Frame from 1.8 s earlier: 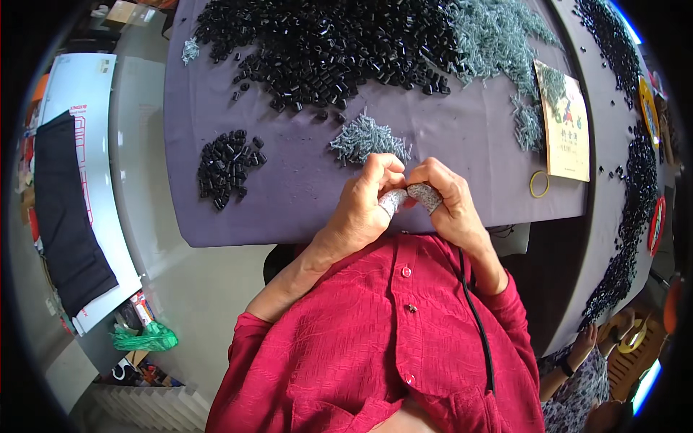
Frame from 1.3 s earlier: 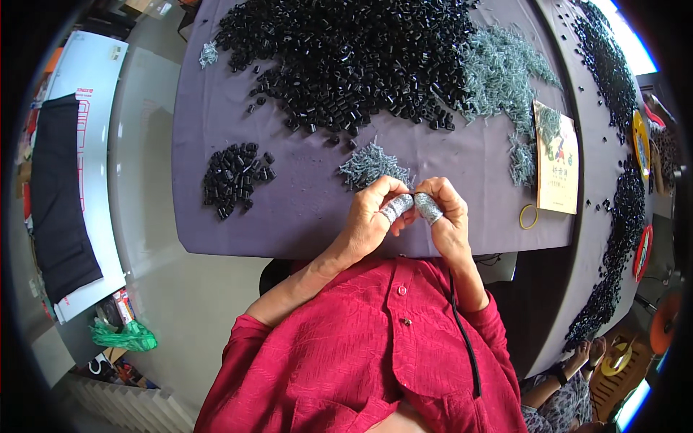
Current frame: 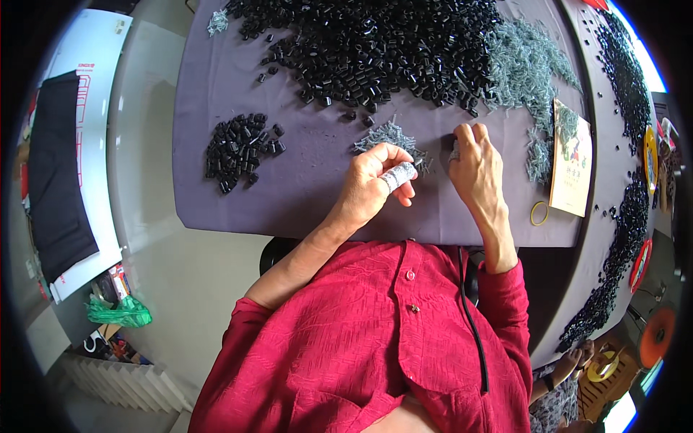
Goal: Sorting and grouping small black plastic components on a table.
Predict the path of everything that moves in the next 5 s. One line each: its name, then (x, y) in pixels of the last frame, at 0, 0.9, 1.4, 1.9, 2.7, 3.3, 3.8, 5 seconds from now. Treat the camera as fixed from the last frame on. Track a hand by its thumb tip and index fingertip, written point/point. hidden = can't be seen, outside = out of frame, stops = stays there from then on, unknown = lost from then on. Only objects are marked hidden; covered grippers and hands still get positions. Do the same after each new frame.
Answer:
small black plastic cap: (416, 163) (423, 174) (423, 174) (423, 180) hidden hidden hidden hidden
small black plastic cap: hidden (435, 167) (429, 172) (427, 181) hidden hidden hidden hidden
left hand: (407, 166)/(411, 162) (415, 176)/(420, 171) (417, 176)/(421, 172) (414, 183)/(425, 176) (444, 198)/(447, 197) (441, 199)/(442, 201) (337, 155)/(340, 148) (363, 157)/(363, 150)
right hand: (466, 154)/(460, 132) (438, 176)/(436, 160) (433, 182)/(430, 168) (431, 194)/(430, 179) (455, 210)/(455, 194) (457, 207)/(453, 200) (463, 178)/(456, 160) (440, 185)/(441, 171)

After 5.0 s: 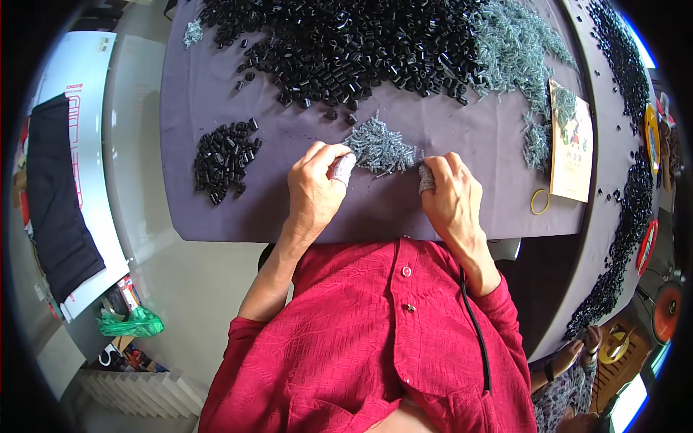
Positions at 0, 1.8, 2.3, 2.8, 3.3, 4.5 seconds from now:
left hand: (348, 157)/(347, 150) (415, 158)/(417, 150) (407, 71)/(414, 61) (368, 64)/(378, 54) (392, 57)/(394, 52) (423, 141)/(431, 135)
right hand: (431, 179)/(432, 164) (424, 167)/(420, 158) (441, 154)/(441, 145) (443, 152)/(443, 143) (442, 153)/(443, 144) (447, 160)/(449, 137)

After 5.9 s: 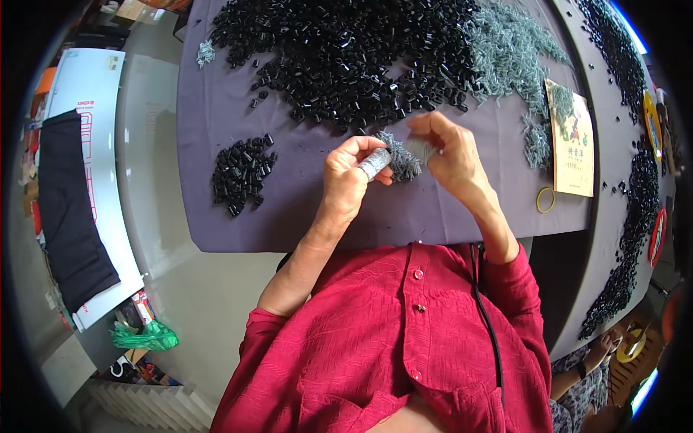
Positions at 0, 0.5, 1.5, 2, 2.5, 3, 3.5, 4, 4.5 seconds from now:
small black plastic cap: (388, 150) (388, 148) (408, 155) hidden hidden hidden hidden hidden hidden
left hand: (383, 154)/(385, 147) (381, 151)/(383, 144) (400, 157)/(405, 153) (423, 178)/(429, 163) (433, 191)/(440, 184) (436, 197)/(435, 200) (418, 203)/(429, 186) (280, 169)/(277, 162) (394, 128)/(393, 122)
right hand: (429, 145)/(414, 126) (425, 129)/(410, 110) (418, 161)/(413, 150) (440, 189)/(435, 172) (450, 204)/(448, 187) (455, 206)/(445, 191) (457, 196)/(450, 183) (445, 174)/(433, 157) (448, 168)/(441, 152)

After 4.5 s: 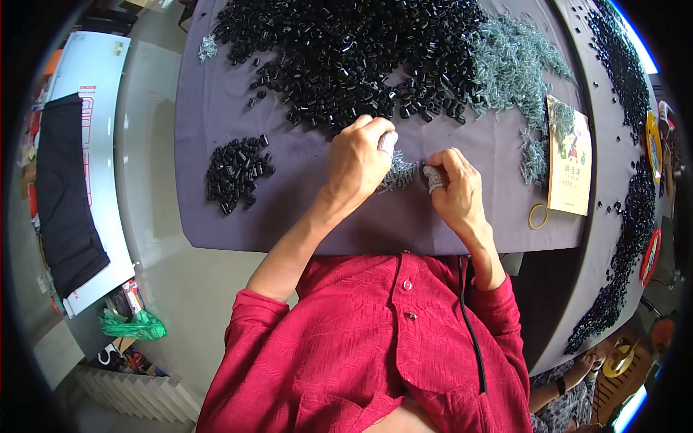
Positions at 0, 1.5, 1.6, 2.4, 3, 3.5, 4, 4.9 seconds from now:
small black plastic cap: hidden hidden hidden (426, 145) (425, 166) (415, 189) (394, 187) (383, 165)
thin grey plastic pin: hidden hidden hidden (432, 147) (429, 166) hidden hidden hidden
left hand: (390, 136)/(389, 130) (386, 81)/(386, 75) (386, 81)/(386, 76) (413, 137)/(427, 131) (415, 163)/(424, 153) (407, 190)/(415, 185) (386, 188)/(393, 183) (374, 167)/(380, 158)
right hand: (442, 179)/(437, 163) (448, 178)/(443, 158) (448, 178)/(442, 157) (443, 170)/(441, 147) (438, 184)/(439, 165) (432, 205)/(428, 187) (434, 196)/(426, 175) (445, 160)/(436, 144)

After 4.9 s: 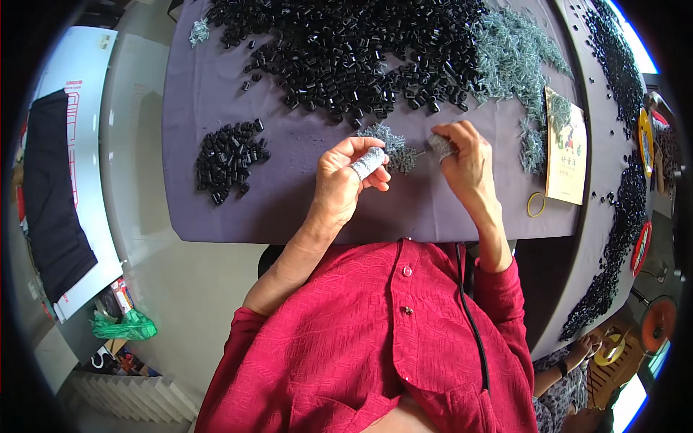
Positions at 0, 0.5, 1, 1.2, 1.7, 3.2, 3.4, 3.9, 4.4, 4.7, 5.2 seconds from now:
small black plastic cap: (384, 150) (398, 149) (417, 148) (416, 149) (417, 154) hidden hidden hidden hidden hidden hidden
left hand: (375, 152)/(381, 143) (389, 151)/(394, 142) (408, 150)/(414, 142) (409, 152)/(415, 144) (408, 155)/(417, 151) (443, 186)/(443, 191) (442, 184)/(443, 184) (297, 149)/(297, 144) (271, 161)/(268, 149) (273, 158)/(268, 147) (295, 138)/(292, 131)
right hand: (446, 147)/(437, 130) (452, 129)/(443, 110) (440, 150)/(436, 142) (438, 155)/(436, 144) (429, 162)/(426, 154) (456, 201)/(450, 186) (458, 197)/(454, 187) (433, 115)/(422, 103) (401, 70)/(390, 63) (395, 66)/(390, 62) (430, 73)/(431, 65)

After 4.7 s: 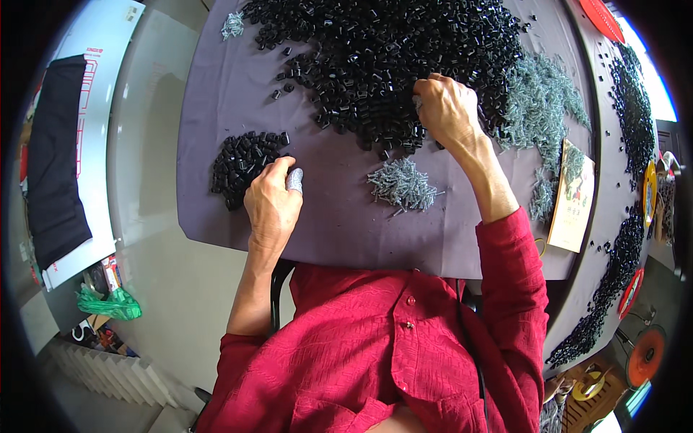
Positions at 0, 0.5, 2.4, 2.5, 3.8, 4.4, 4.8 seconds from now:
small black plastic cap: hidden hidden hidden hidden (421, 232) (411, 192) (414, 184)
left hand: (294, 172)/(290, 161) (322, 159)/(319, 150) (421, 89)/(418, 84) (422, 88)/(421, 84) (407, 229)/(420, 227) (401, 194)/(409, 188) (406, 188)/(412, 181)
right hand: (428, 100)/(423, 94) (462, 114)/(464, 106) (483, 201)/(483, 181) (483, 201)/(483, 181) (431, 242)/(429, 229) (450, 156)/(441, 131) (455, 172)/(444, 154)

